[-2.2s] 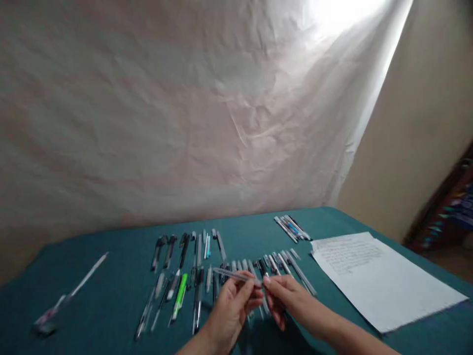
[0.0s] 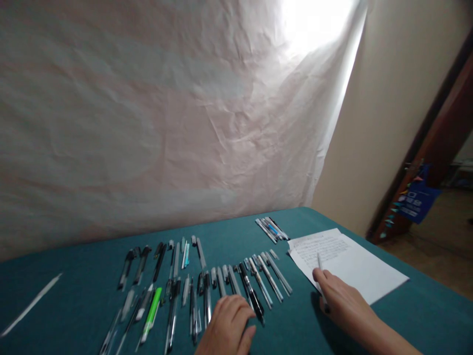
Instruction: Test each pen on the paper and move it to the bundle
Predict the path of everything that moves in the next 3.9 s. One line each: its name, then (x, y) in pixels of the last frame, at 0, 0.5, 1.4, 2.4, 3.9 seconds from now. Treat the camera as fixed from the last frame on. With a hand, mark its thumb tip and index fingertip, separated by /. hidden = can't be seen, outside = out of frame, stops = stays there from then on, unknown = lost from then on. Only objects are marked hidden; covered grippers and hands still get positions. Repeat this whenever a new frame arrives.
translucent gel pen with dark end: (322, 281) (320, 284) (315, 282) (335, 256) (337, 263)
right hand: (332, 301)/(316, 284) (328, 299)/(310, 283) (328, 298)/(310, 285) (322, 256)/(318, 262) (322, 262)/(325, 268)

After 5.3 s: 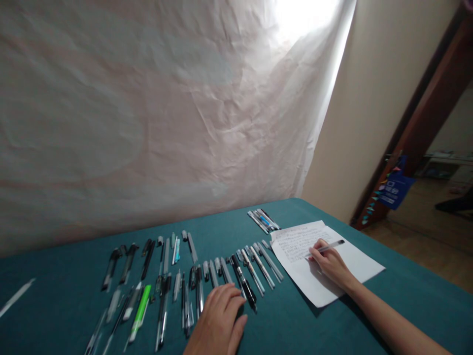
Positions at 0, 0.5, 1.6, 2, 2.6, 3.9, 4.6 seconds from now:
translucent gel pen with dark end: (325, 248) (328, 247) (269, 258) (249, 265) (235, 305) (230, 308) (232, 309)
clear pen cap: (265, 244) (265, 244) (249, 253) (241, 257) (219, 282) (211, 281) (213, 282)
left hand: (242, 319)/(248, 303) (241, 318)/(248, 303) (238, 317)/(243, 306) (228, 296)/(232, 283) (225, 287)/(224, 276) (211, 278)/(213, 269) (211, 278)/(215, 267)
right hand: (312, 249)/(315, 255) (312, 245)/(313, 252) (270, 247)/(260, 243) (250, 265)/(242, 255) (232, 312)/(222, 293) (235, 309)/(218, 301) (236, 306)/(216, 301)

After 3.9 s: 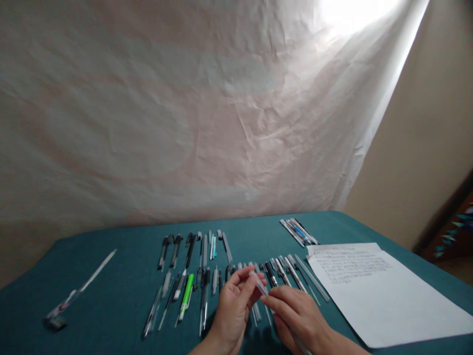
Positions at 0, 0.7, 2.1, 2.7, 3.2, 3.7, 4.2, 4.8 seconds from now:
translucent gel pen with dark end: (278, 311) (280, 313) (267, 268) (312, 227) stops
translucent gel pen barrel: (312, 277) (312, 277) (312, 277) (312, 277) (312, 277) (312, 277) (311, 273) (289, 275)
clear pen cap: (257, 280) (259, 281) (246, 262) (304, 218) (300, 220) stops
thin pen refill: (307, 283) (307, 283) (307, 283) (307, 283) (307, 283) hidden hidden (283, 259)
left hand: (255, 276)/(254, 269) (255, 277)/(256, 267) (240, 259)/(236, 251) (254, 286)/(260, 273) (253, 286)/(262, 279) (255, 288)/(264, 278) (255, 290)/(266, 283) (280, 301)/(273, 282)
right hand: (278, 314)/(262, 301) (279, 312)/(260, 300) (283, 273)/(279, 275) (317, 233)/(319, 237) (312, 232)/(313, 237) (304, 269)/(304, 256) (313, 276)/(306, 266) (280, 275)/(285, 280)

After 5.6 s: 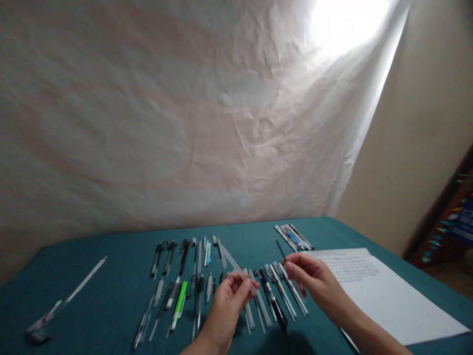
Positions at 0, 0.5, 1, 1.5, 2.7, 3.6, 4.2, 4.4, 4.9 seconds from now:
translucent gel pen barrel: (235, 264) (220, 270) (230, 276) (231, 278) (234, 282) (240, 284) stops
thin pen refill: (285, 260) (264, 287) (259, 285) hidden hidden hidden hidden hidden hidden
small dark pen end plug: hidden hidden hidden hidden (294, 267) (266, 289) stops
left hand: (251, 281)/(253, 279) (231, 270)/(232, 270) (248, 281)/(248, 278) (239, 279)/(240, 276) (245, 286)/(244, 279) (253, 289)/(251, 283) stops
right hand: (286, 265)/(284, 268) (271, 293)/(269, 303) (271, 291)/(268, 295) (291, 258)/(285, 258) (298, 273)/(292, 271) (273, 294)/(268, 292) stops

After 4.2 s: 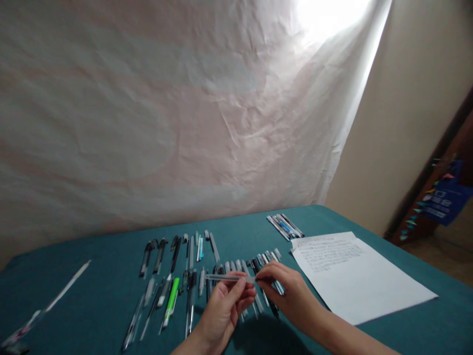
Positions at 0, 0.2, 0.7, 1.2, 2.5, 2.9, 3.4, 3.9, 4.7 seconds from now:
translucent gel pen barrel: (230, 278) (229, 278) (229, 279) (232, 281) (231, 279) (231, 279) (233, 280) (256, 304) (316, 237)
small dark pen end plug: (256, 279) (256, 280) (257, 280) (260, 285) (259, 282) (259, 282) (259, 283) (264, 334) (338, 230)
left hand: (245, 282)/(244, 277) (246, 282)/(245, 277) (245, 281)/(243, 276) (250, 286)/(250, 281) (249, 282)/(247, 278) (250, 283)/(247, 278) (250, 284)/(248, 280) (261, 297)/(265, 305) (275, 334)/(277, 335)
right hand: (263, 284)/(258, 285) (262, 284)/(256, 284) (261, 284)/(258, 282) (260, 278)/(265, 303) (261, 279)/(265, 298) (261, 280)/(264, 297) (260, 277)/(265, 303) (262, 291)/(244, 280) (304, 234)/(300, 238)

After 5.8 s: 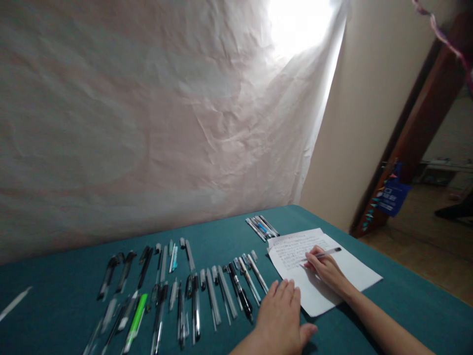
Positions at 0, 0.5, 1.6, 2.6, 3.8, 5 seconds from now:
translucent gel pen barrel: (321, 255) (321, 257) (321, 256) (321, 257) hidden (266, 267)

